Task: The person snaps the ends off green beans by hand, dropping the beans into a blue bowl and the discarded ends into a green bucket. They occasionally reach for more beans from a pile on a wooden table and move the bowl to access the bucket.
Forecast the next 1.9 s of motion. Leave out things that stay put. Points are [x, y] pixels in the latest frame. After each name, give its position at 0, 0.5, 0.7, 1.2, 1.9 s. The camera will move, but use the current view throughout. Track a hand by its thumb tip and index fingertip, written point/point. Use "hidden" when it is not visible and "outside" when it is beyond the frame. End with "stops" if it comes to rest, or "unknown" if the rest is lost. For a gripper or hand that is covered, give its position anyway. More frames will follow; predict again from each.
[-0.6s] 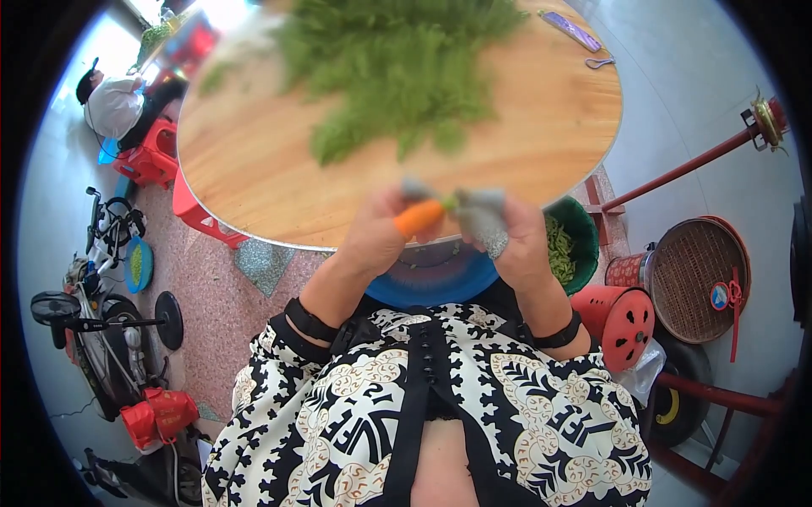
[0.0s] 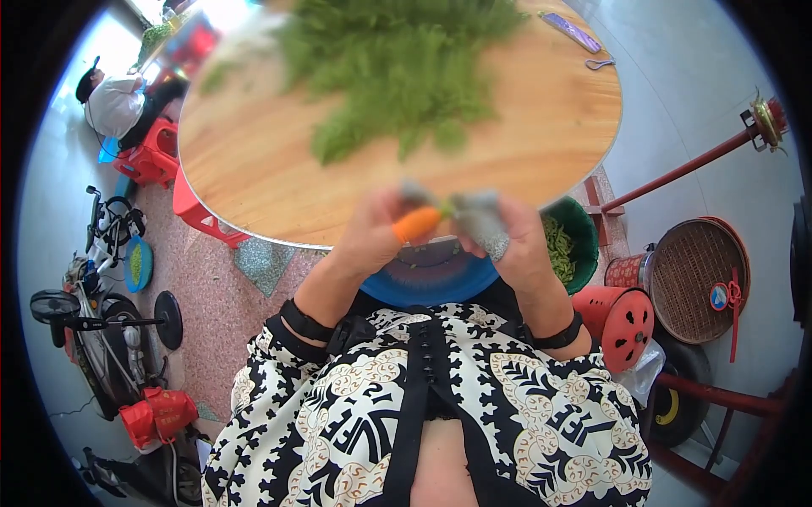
green bean: [447, 209] [447, 217] [446, 217] [444, 207] [430, 191]
left hand: [436, 216]/[435, 212] [437, 225]/[434, 216] [438, 226]/[435, 217] [439, 222]/[430, 206] [421, 193]/[432, 195]
right hand: [467, 220]/[455, 205] [470, 224]/[458, 219] [465, 226]/[456, 217] [455, 216]/[451, 211] [448, 214]/[445, 206]

